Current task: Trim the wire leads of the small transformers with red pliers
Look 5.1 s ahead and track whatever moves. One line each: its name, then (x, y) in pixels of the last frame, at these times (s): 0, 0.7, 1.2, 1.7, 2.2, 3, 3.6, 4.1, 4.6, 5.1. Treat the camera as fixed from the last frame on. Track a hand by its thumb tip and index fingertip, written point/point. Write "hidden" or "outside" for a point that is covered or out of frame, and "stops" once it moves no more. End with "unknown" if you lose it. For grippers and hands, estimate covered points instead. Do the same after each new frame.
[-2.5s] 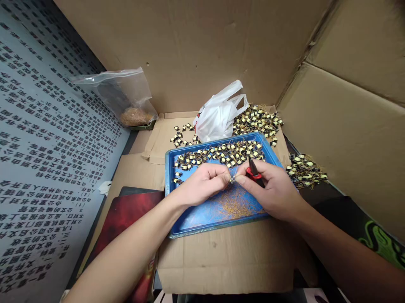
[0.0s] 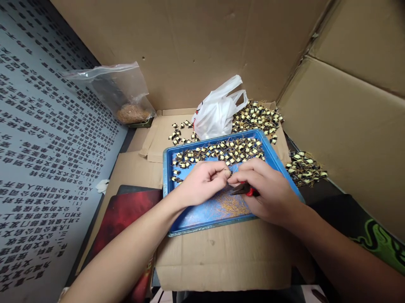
red-handled pliers: (248, 189) (262, 169) (262, 168) (262, 168) (265, 169) (262, 168) (262, 170) (262, 172) (260, 170) (255, 180)
small yellow and black transformer: (228, 179) (235, 171) (236, 170) (235, 170) (235, 169) (236, 172) (236, 172) (231, 170) (234, 181) (228, 182)
left hand: (231, 175)/(220, 186) (236, 175)/(246, 176) (237, 176)/(247, 174) (237, 176)/(250, 174) (238, 175)/(236, 182) (239, 180)/(237, 183) (238, 179)/(235, 184) (234, 169)/(220, 184) (235, 181)/(221, 190) (231, 180)/(217, 191)
right hand: (247, 186)/(230, 186) (238, 173)/(236, 168) (239, 172)/(238, 166) (239, 172)/(238, 164) (240, 170)/(240, 169) (241, 171)/(241, 172) (241, 172)/(242, 174) (237, 172)/(236, 173) (237, 176)/(236, 178) (238, 182)/(229, 178)

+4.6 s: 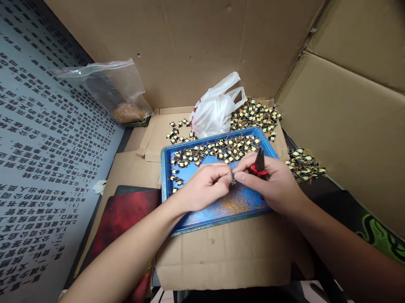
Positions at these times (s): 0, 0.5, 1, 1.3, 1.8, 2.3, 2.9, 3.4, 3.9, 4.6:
red-handled pliers: (259, 168) (254, 178) (257, 168) (259, 163) (242, 161) (240, 161) (241, 159) (241, 161) (241, 159) (253, 150)
small yellow and black transformer: (233, 179) (226, 181) (230, 169) (214, 152) (212, 151) (213, 151) (217, 151) (217, 153) (212, 149) (219, 158)
left hand: (234, 179)/(220, 189) (230, 178)/(215, 190) (236, 176)/(238, 164) (219, 155)/(216, 151) (218, 154)/(212, 150) (217, 152)/(214, 150) (220, 155)/(219, 150) (220, 156)/(215, 154) (214, 149)/(210, 148) (221, 156)/(217, 154)
right hand: (235, 174)/(234, 177) (236, 180)/(228, 177) (237, 166)/(237, 170) (240, 164)/(243, 170) (241, 168)/(233, 158) (241, 167)/(234, 157) (243, 165)/(236, 158) (241, 163)/(234, 157) (240, 165)/(232, 155) (247, 156)/(242, 150)

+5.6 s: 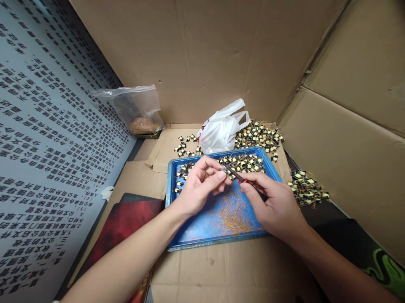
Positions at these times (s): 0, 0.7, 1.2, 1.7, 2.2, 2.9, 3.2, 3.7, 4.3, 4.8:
red-handled pliers: (244, 180) (255, 169) (248, 178) (252, 180) (250, 183) (251, 180) (267, 183) (255, 181) (253, 181) (251, 180)
small yellow and black transformer: (224, 171) (225, 176) (226, 169) (227, 171) (227, 170) (226, 172) (232, 177) (227, 173) stops
left hand: (227, 174)/(221, 172) (226, 178)/(221, 175) (228, 173)/(229, 168) (229, 174)/(231, 171) (225, 171)/(226, 173) (231, 177)/(231, 170) (236, 181)/(237, 176) (232, 177)/(235, 174) (231, 175)/(228, 184) (230, 174)/(227, 185)
right hand: (243, 185)/(236, 178) (250, 174)/(247, 166) (243, 184)/(236, 168) (246, 185)/(238, 167) (245, 187)/(238, 171) (248, 185)/(240, 167) (249, 180)/(246, 184) (247, 186)/(246, 176) (251, 182)/(245, 172) (254, 181)/(245, 171)

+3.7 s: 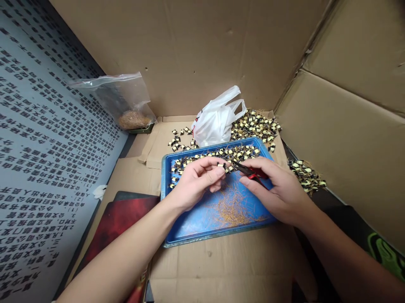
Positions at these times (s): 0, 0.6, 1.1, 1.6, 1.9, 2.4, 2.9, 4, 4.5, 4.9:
left hand: (226, 170)/(230, 167) (226, 168)/(223, 178) (224, 167)/(222, 178) (224, 166)/(224, 176) (222, 162)/(224, 169) (223, 163)/(228, 169) (224, 164)/(228, 168) (227, 171)/(225, 165) stops
right hand: (243, 178)/(241, 168) (247, 174)/(241, 164) (249, 173)/(240, 163) (251, 172)/(241, 162) (249, 172)/(242, 161) (241, 177)/(233, 159) (240, 182)/(231, 167) (241, 179)/(235, 164) (242, 177)/(236, 161) (245, 174)/(240, 157)

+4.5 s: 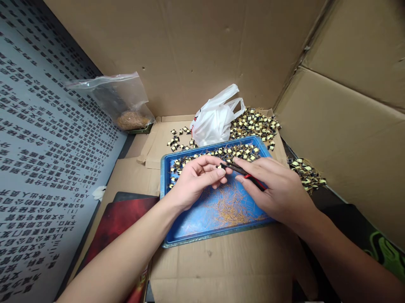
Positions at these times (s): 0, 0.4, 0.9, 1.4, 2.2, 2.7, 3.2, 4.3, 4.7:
red-handled pliers: (246, 174) (250, 172) (248, 174) (247, 175) (248, 174) (247, 173) (247, 174) (258, 176) (258, 177)
small yellow and black transformer: (221, 167) (221, 166) (221, 166) (221, 167) (222, 167) (222, 168) (223, 169) (231, 178) (232, 180)
left hand: (227, 173)/(225, 166) (227, 172)/(222, 167) (227, 171)/(222, 164) (228, 172)/(223, 166) (227, 173)/(220, 167) (228, 175)/(220, 168) (228, 175)/(220, 167) (238, 186)/(231, 179) (241, 188)/(232, 180)
right hand: (241, 177)/(235, 161) (244, 173)/(239, 156) (242, 177)/(234, 162) (243, 177)/(235, 163) (245, 176)/(237, 161) (245, 176)/(238, 161) (246, 176)/(239, 161) (239, 179)/(237, 181) (240, 180)/(239, 182)

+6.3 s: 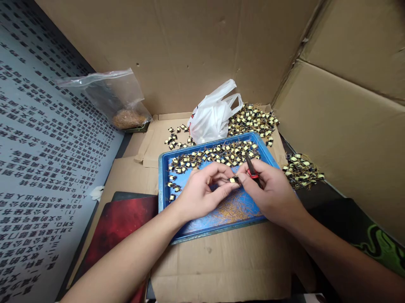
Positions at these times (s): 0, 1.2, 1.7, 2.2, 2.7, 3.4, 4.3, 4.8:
red-handled pliers: (254, 173) (256, 179) (256, 172) (256, 171) (256, 169) (263, 176) (260, 180) (247, 172)
small yellow and black transformer: (233, 180) (234, 177) (233, 177) (233, 177) (234, 176) (233, 174) (231, 173) (221, 165)
left hand: (240, 188)/(232, 180) (241, 185)/(234, 178) (239, 184)/(237, 176) (238, 183)/(237, 176) (238, 182)/(237, 175) (236, 179)/(238, 172) (234, 177)/(235, 170) (223, 169)/(230, 159)
right hand: (238, 175)/(238, 180) (242, 176)/(242, 178) (240, 176)/(244, 186) (239, 177)/(244, 187) (240, 175)/(243, 184) (245, 173)/(244, 176) (243, 175)/(242, 176) (239, 175)/(235, 163)

